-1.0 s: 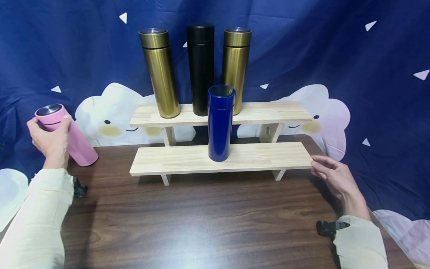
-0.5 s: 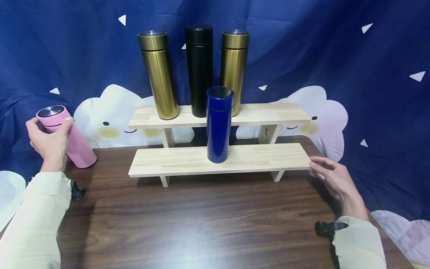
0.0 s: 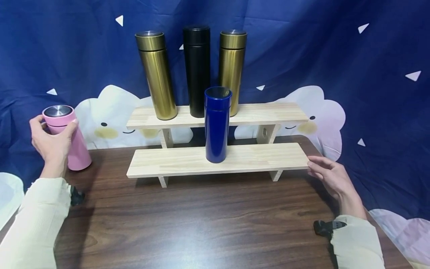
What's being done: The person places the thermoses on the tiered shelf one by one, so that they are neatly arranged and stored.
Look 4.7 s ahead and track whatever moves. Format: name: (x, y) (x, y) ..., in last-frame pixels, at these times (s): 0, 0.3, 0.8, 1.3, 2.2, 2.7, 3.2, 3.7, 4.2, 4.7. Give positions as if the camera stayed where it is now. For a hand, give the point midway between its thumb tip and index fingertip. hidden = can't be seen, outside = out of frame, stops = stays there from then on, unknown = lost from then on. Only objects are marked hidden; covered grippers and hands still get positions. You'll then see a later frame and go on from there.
pink thermos: (69, 140) (71, 139) (79, 135) (87, 136) (97, 132) (113, 132) (125, 131) (141, 130) (154, 128) (163, 124)
left hand: (67, 117) (73, 117) (84, 112) (97, 114) (118, 113) (135, 114) (148, 114) (164, 113) (176, 111) (183, 105)

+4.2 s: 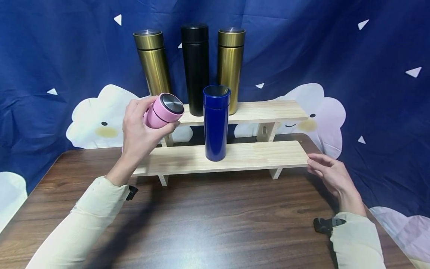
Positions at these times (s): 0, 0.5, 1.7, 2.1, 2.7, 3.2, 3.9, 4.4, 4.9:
pink thermos: (153, 127) (162, 123) (173, 124) (178, 123) (182, 123) (182, 125) (182, 125) (182, 125) hidden
left hand: (174, 110) (181, 104) (181, 98) (182, 98) (185, 99) stops

